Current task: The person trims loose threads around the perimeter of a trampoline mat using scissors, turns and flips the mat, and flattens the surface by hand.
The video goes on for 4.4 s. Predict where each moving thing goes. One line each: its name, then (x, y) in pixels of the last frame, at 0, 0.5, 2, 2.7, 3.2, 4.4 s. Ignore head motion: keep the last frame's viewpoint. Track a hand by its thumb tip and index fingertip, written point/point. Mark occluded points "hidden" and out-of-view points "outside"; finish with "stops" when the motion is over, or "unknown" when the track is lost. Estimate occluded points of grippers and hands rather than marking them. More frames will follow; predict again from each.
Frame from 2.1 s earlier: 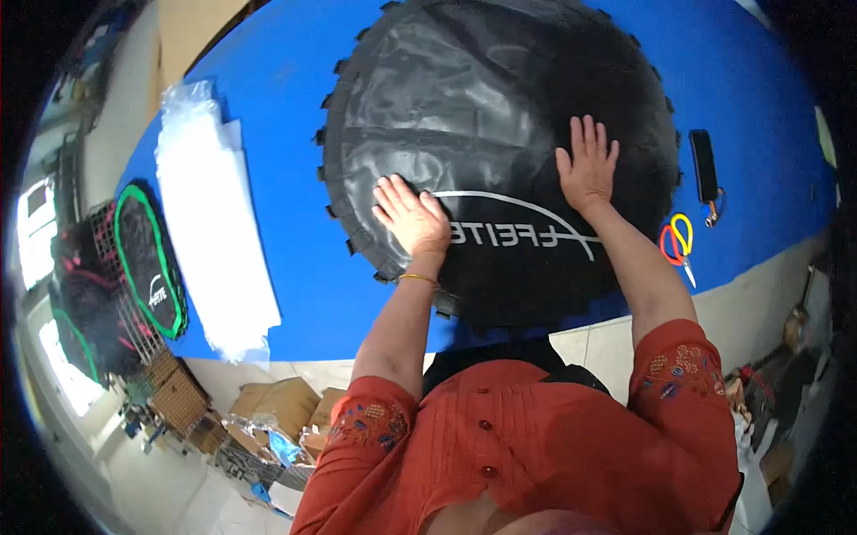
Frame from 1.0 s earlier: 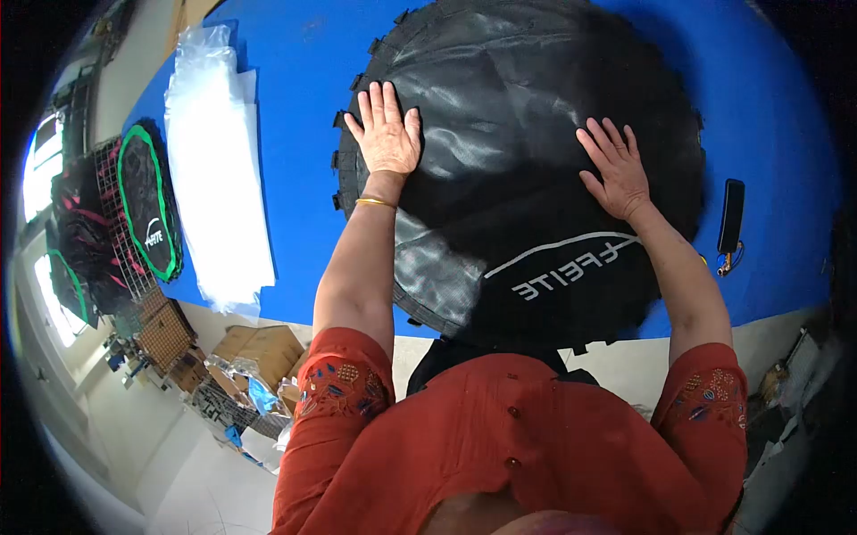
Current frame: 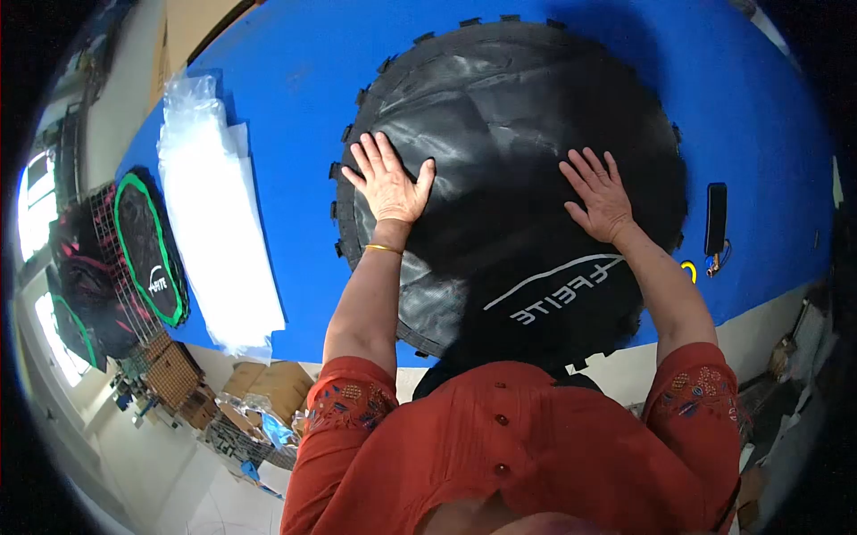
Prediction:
right hand: (571, 202)/(563, 164) (570, 203)/(563, 164) (572, 202)/(566, 164) (573, 203)/(567, 165) (571, 200)/(567, 164) (549, 251)/(572, 223)

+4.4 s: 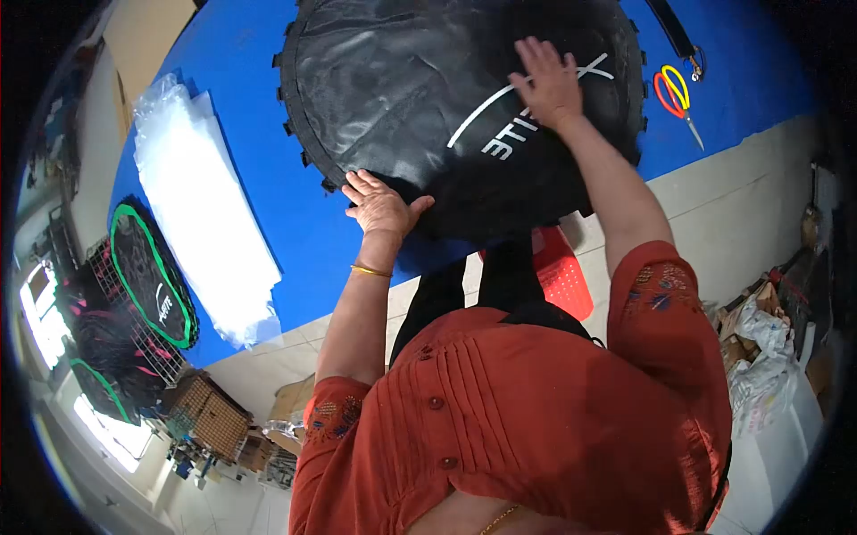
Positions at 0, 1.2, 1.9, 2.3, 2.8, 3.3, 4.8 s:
left hand: (431, 203)/(356, 172) (506, 117)/(478, 78) (395, 37)/(365, 16) (348, 42)/(323, 26) (346, 43)/(324, 25) stops
right hand: (513, 76)/(521, 42) (580, 68)/(589, 39) (582, 66)/(588, 38) (583, 66)/(587, 37) (584, 66)/(589, 37) (548, 52)/(548, 19) (582, 0)/outside

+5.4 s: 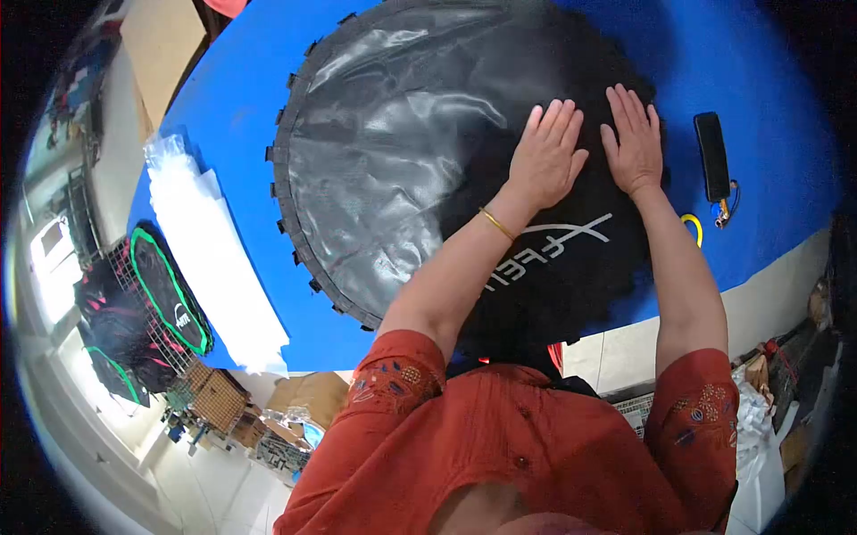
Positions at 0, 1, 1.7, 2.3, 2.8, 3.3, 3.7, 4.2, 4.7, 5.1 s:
left hand: (586, 160)/(584, 118) (450, 56)/(430, 17) (436, 48)/(393, 19) (437, 55)/(424, 24) (436, 50)/(390, 22) (429, 46)/(382, 23) (313, 146)/(288, 129) (308, 148)/(289, 127) (309, 156)/(286, 139) (324, 264)/(294, 259)

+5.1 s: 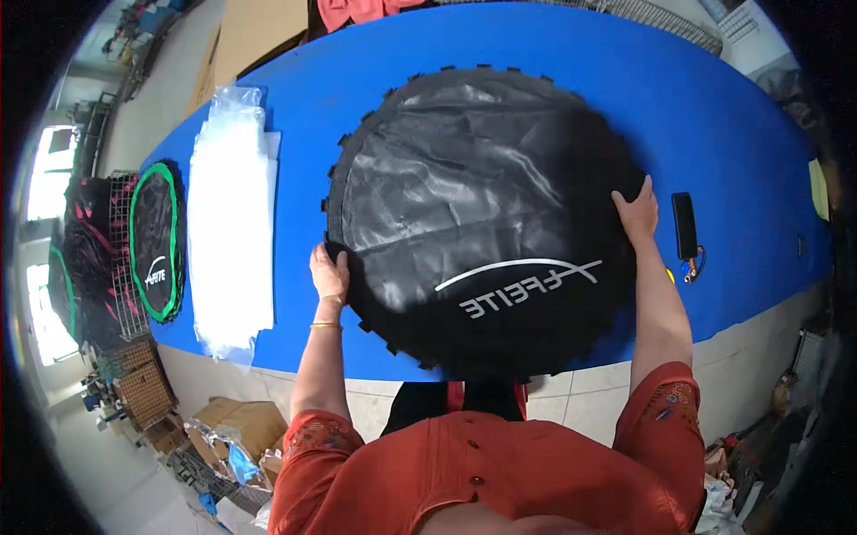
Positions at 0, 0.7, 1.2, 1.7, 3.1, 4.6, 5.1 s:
round black trampoline mat with white logo: (485, 217) (460, 175) (405, 191) (375, 173) (547, 366) (519, 447) (523, 447)
left hand: (346, 253)/(319, 240) (262, 313)/(258, 304) (173, 352)/(169, 333) (152, 363)/(147, 341) (118, 317)/(127, 279) (136, 249)/(151, 225) (119, 281)/(137, 255)
right hand: (617, 192)/(646, 179) (759, 288)/(761, 256) (733, 516)/(758, 483) (709, 505)/(736, 467) outside outside outside

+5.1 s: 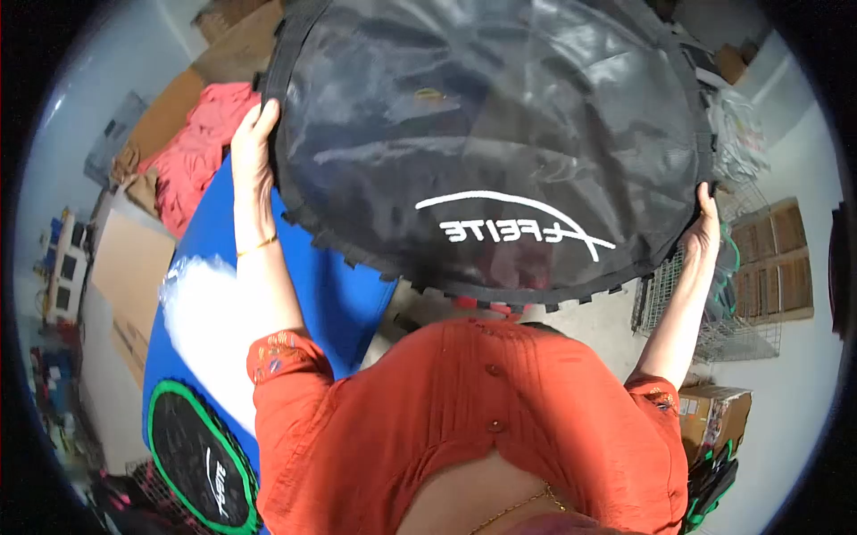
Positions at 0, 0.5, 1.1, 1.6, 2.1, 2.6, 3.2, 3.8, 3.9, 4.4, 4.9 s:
round black trampoline mat with white logo: (493, 123) (511, 85) (475, 66) (442, 62) (464, 69) (427, 77) (432, 72) (443, 51) (448, 55) (434, 92) (472, 95)
left hand: (274, 103)/(285, 98) (271, 131)/(279, 119) (265, 130)/(272, 123) (272, 84)/(277, 80) (276, 77)/(281, 71) (313, 33)/(320, 25) (338, 28)/(329, 26) (265, 15)/(263, 17) (268, 14)/(264, 20) (260, 24)/(248, 47) (283, 64)/(282, 77)
right hand: (703, 184)/(695, 175) (717, 169)/(707, 163) (718, 147)/(710, 139) (652, 65)/(647, 58) (662, 91)/(657, 81) (565, 27)/(561, 29) (577, 60)/(581, 42) (573, 187)/(569, 182) (563, 186)/(562, 179) (584, 137)/(579, 137) (600, 119)/(598, 125)

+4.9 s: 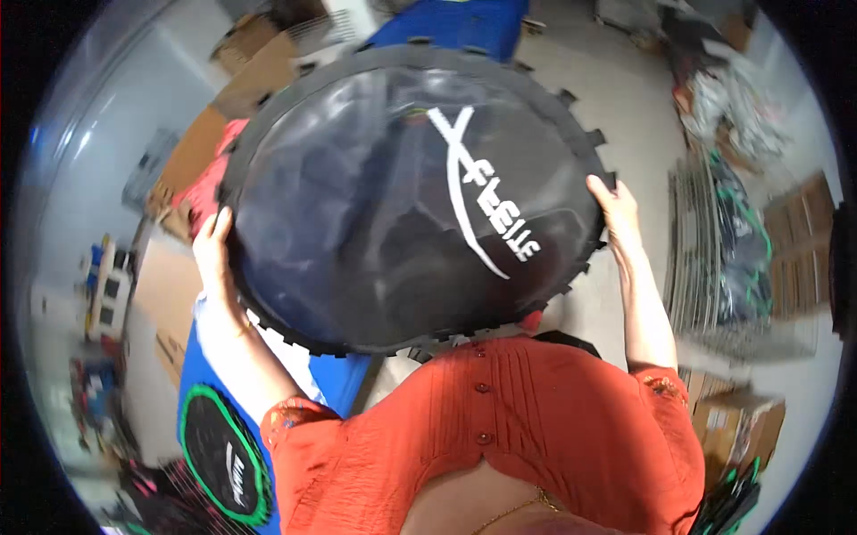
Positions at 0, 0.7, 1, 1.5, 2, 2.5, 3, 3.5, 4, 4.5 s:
round black trampoline mat with white logo: (412, 201) (453, 186) (476, 121) (470, 97) (457, 103) (459, 120) (458, 124) (468, 131) (473, 132) (467, 168)
left hand: (225, 208)/(231, 214) (272, 195)/(271, 203) (263, 172)/(254, 186) (241, 179)/(235, 192) (248, 198)/(240, 199) (258, 200)/(267, 218) (278, 239)/(284, 258) (301, 241)/(309, 258) (305, 258)/(317, 266) (313, 299)/(331, 322)
right hand: (591, 179)/(592, 177) (570, 174)/(565, 180) (614, 129)/(606, 133) (631, 103)/(625, 108) (630, 101)/(625, 104) (621, 91)/(614, 91) (624, 97)/(616, 94) (625, 97)/(621, 94) (621, 95)/(615, 93) (601, 65)/(591, 63)

